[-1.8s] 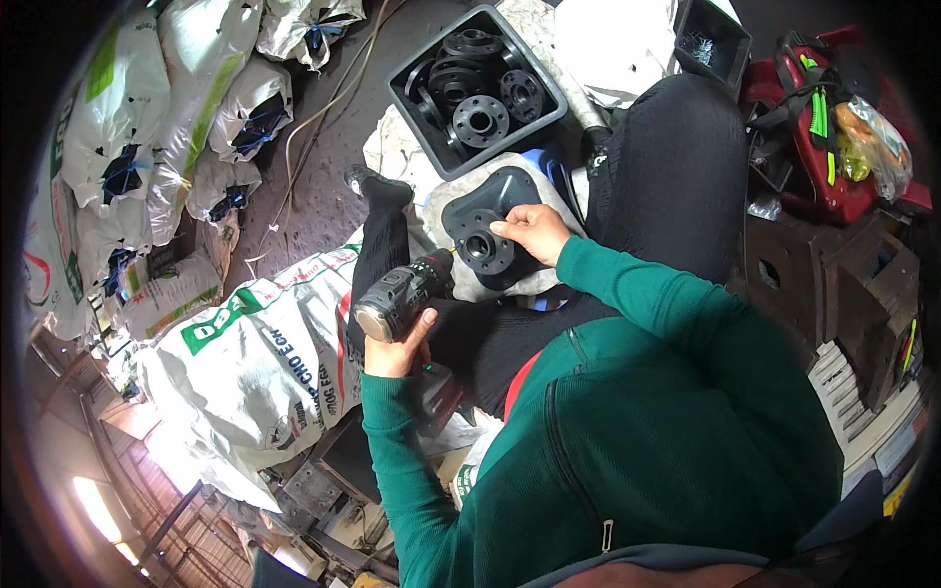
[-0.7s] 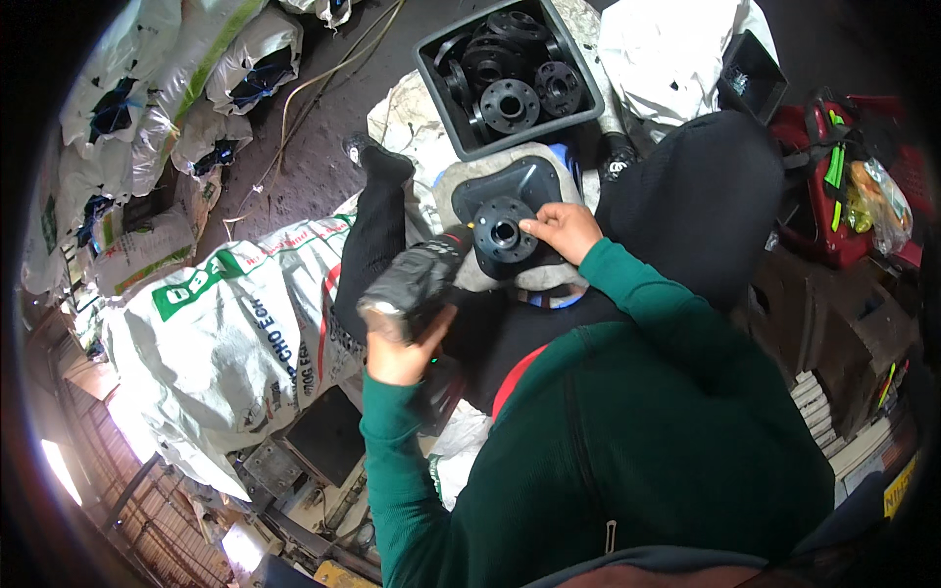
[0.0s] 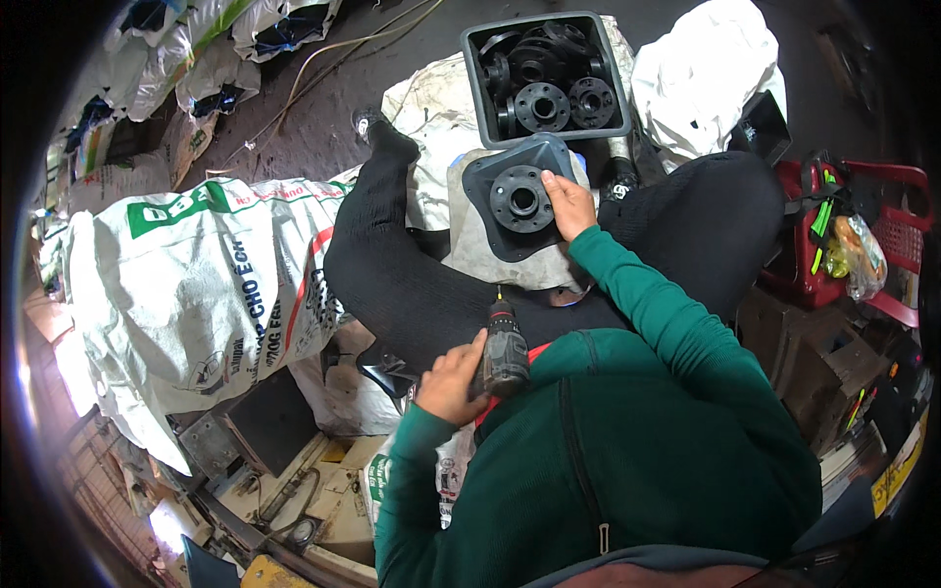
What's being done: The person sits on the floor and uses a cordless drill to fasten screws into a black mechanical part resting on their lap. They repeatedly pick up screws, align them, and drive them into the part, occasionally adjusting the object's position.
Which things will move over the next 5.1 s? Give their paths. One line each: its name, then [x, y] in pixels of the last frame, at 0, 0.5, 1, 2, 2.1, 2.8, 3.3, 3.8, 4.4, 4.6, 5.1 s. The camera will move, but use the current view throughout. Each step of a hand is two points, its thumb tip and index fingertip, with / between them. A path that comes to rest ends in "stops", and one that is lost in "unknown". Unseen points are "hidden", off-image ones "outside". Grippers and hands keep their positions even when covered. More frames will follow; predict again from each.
grey cordless drill: [503, 353] [499, 345] [499, 345] [495, 354] [494, 355] [474, 344] [477, 340] [464, 331] [463, 263] [479, 261] [481, 257]
few small silver screws: hidden hidden hidden [597, 208] [589, 220] [567, 245] [551, 253] [560, 254] hidden hidden hidden
left hand: [482, 400]/[482, 334] [548, 230]/[520, 161] [541, 233]/[521, 165] [464, 405]/[466, 347] [484, 395]/[471, 339] [503, 372]/[469, 303] [503, 370]/[482, 314] [481, 358]/[467, 300] [479, 296]/[465, 233] [471, 291]/[473, 234] [476, 287]/[479, 234]
right hand: [543, 176]/[548, 198] [552, 179]/[546, 190] [549, 185]/[546, 195] [605, 189]/[587, 169] [597, 203]/[575, 179] [566, 227]/[550, 202] [550, 233]/[534, 214] [557, 227]/[537, 221] [542, 204]/[539, 208] [541, 206]/[537, 213] [542, 208]/[537, 224]

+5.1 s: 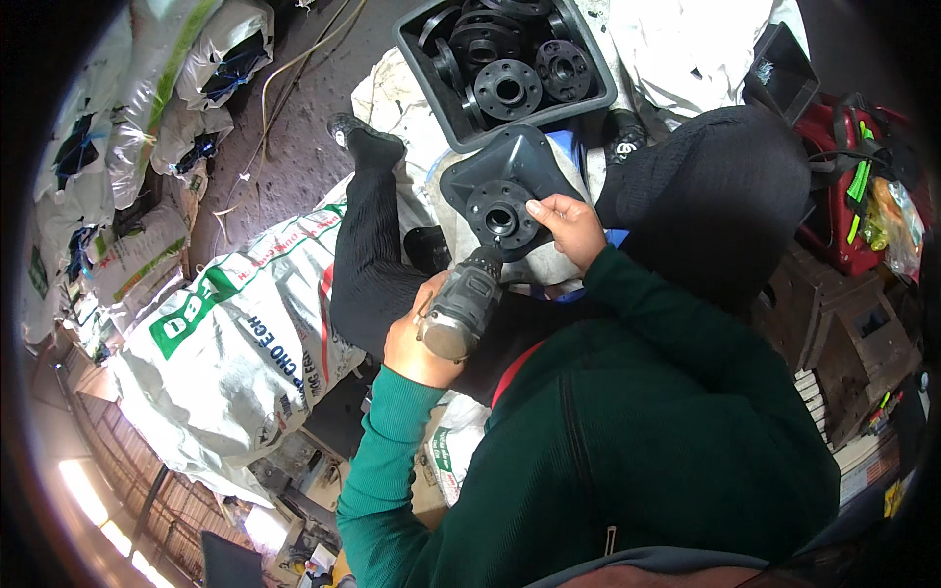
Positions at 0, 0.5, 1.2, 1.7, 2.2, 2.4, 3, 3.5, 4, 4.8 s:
grey cordless drill: [460, 306] [456, 280] [479, 311] [476, 311] [459, 311] [433, 280] [445, 267] [452, 258] [451, 308] [478, 315]
few small silver screws: hidden hidden [568, 230] [555, 238] [569, 224] hidden hidden hidden [573, 217] [554, 249]
left hand: [466, 326]/[456, 277] [484, 325]/[456, 289] [508, 372]/[476, 325] [510, 363]/[485, 317] [487, 347]/[471, 304] [464, 324]/[437, 272] [457, 294]/[448, 243] [469, 290]/[454, 240] [485, 365]/[466, 323] [506, 373]/[485, 332]
right hand: [530, 207]/[530, 221] [528, 205]/[537, 203] [561, 210]/[535, 194] [549, 215]/[530, 201] [563, 197]/[544, 189] [532, 199]/[529, 195] [516, 218]/[521, 221] [515, 217]/[526, 219] [564, 202]/[544, 179] [547, 236]/[521, 198]

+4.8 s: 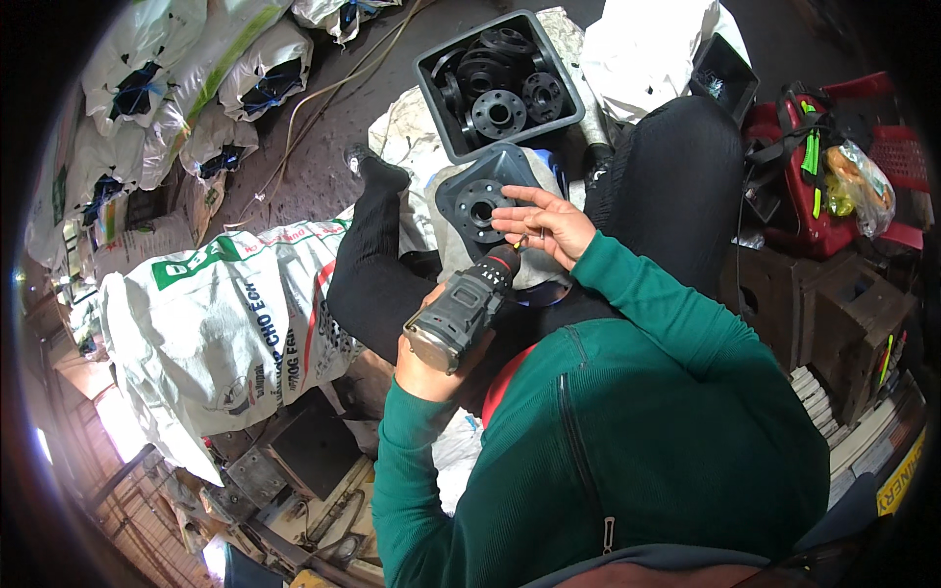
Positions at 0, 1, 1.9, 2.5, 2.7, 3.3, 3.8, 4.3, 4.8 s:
grey cordless drill: [462, 309] [445, 279] [468, 281] [503, 345] [491, 355] stops
black plastic horn with flange: [488, 201] [488, 206] [487, 213] [505, 194] [427, 203] hidden hidden hidden hidden
left hand: [484, 338]/[465, 291] [463, 305]/[446, 257] [474, 296]/[472, 247] [494, 381]/[476, 320] [460, 383]/[422, 336] [349, 404]/[339, 400] [197, 303]/[184, 298] [164, 327]/[162, 331] [121, 468]/[109, 460]
right hand: [526, 219]/[504, 193] [512, 202]/[511, 204] [496, 216]/[510, 229] [520, 184]/[530, 193] [474, 191]/[472, 194] [446, 172]/[442, 175] [560, 81]/[551, 81] [585, 92]/[577, 89] [553, 93]/[569, 87]

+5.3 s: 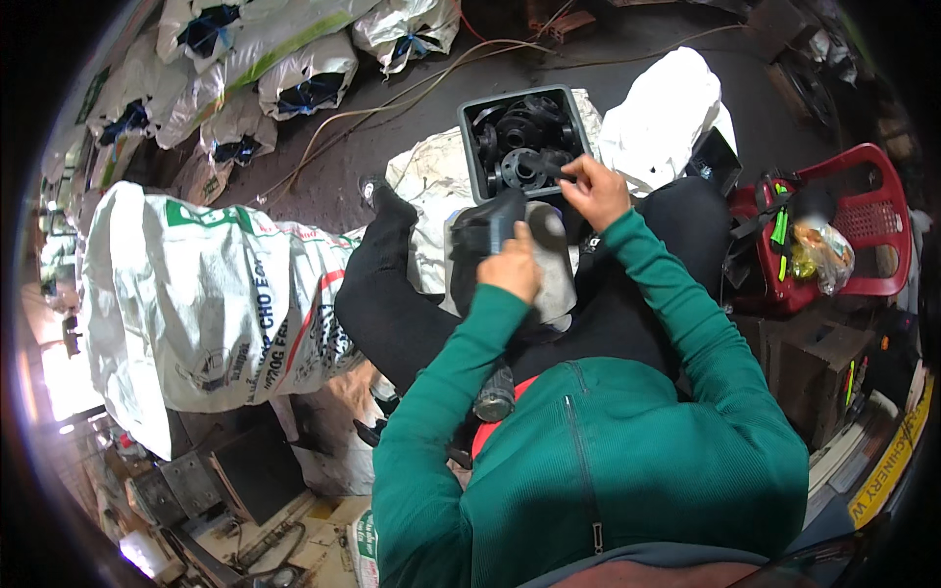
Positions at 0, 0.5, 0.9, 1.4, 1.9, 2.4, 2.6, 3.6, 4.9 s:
grey cordless drill: [496, 394] [496, 394] [486, 374] [464, 360] [464, 357] [471, 345] [427, 301] [428, 247] [418, 235]
black plastic horn: [485, 243] [500, 253] [502, 251] [502, 244] [502, 244] [502, 244] [503, 249] [496, 244] [498, 243]
black round flange with holes: [547, 169] [501, 241] [500, 244] [499, 243] [499, 243] [499, 243] [496, 251] [487, 252] [481, 251]
left hand: [528, 266]/[509, 226] [453, 387]/[444, 352] [477, 400]/[464, 343] [489, 386]/[473, 334] [488, 381]/[468, 328] [484, 367]/[462, 300] [456, 329]/[436, 272] [450, 280]/[440, 252] [436, 267]/[423, 251]
right hand: [562, 186]/[568, 175] [524, 268]/[522, 261] [526, 268]/[519, 249] [532, 259]/[513, 229] [522, 260]/[507, 238] [521, 255]/[506, 244] [531, 238]/[532, 232] [506, 245]/[505, 241] [502, 242]/[501, 240]

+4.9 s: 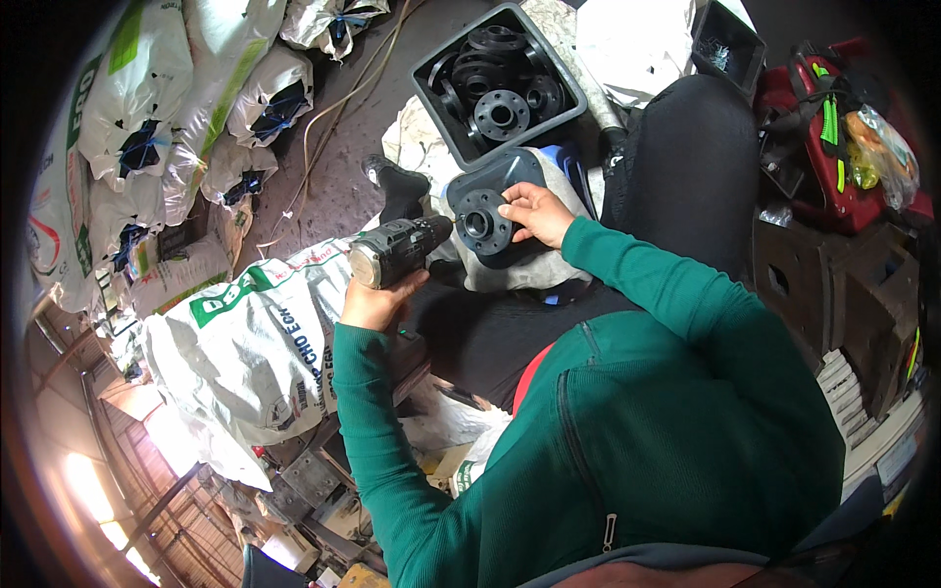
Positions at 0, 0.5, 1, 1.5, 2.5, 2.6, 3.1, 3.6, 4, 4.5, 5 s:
grey cordless drill: [396, 250] [395, 248] [415, 243] [423, 252] [496, 348] [486, 345] [490, 341] [490, 343] [496, 342] [503, 340] [505, 340]
left hand: [424, 275]/[409, 259] [422, 273]/[408, 259] [437, 269]/[419, 241] [441, 273]/[429, 245] [507, 378]/[478, 338] [503, 372]/[471, 334] [504, 367]/[466, 332] [509, 368]/[465, 331] [513, 366]/[471, 326] stops
right hand: [498, 208]/[499, 202] [496, 207]/[497, 201] [507, 215]/[514, 206] [513, 218]/[522, 211] [772, 61]/[770, 48] [808, 73]/[807, 61] [702, 64]/[703, 51] [704, 53]/[703, 46] [718, 28]/[709, 28] stops

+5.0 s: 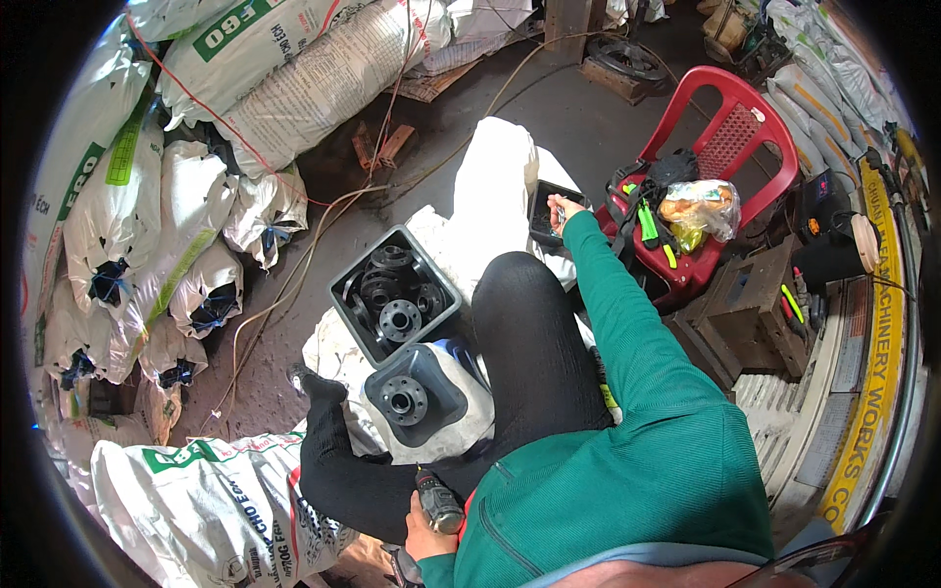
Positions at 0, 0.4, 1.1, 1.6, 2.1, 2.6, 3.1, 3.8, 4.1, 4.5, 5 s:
grey cordless drill: [438, 501] [423, 506] [388, 507] [385, 511] [406, 508] [369, 474] [372, 455] [377, 454] [375, 472] [407, 472] [406, 468]
handful of small silver screws: [559, 215] [557, 203] hidden hidden hidden hidden hidden hidden hidden [447, 402] [444, 406]
left hand: [458, 521]/[410, 494] [444, 520]/[403, 498] [408, 513]/[375, 486] [407, 508]/[384, 487] [417, 515]/[391, 489] [387, 487]/[371, 470] [379, 469]/[366, 442] [392, 471]/[372, 439] [400, 490]/[380, 460] [429, 488]/[399, 456] [425, 483]/[400, 450]
right hand: [556, 194]/[549, 197] [556, 177]/[546, 181] [399, 388]/[390, 406] [400, 394]/[393, 411] [417, 410]/[409, 425] [431, 383]/[431, 387] [425, 398]/[430, 399] [424, 395]/[430, 394] [427, 379]/[426, 386] [435, 381]/[422, 396] [430, 388]/[417, 401]

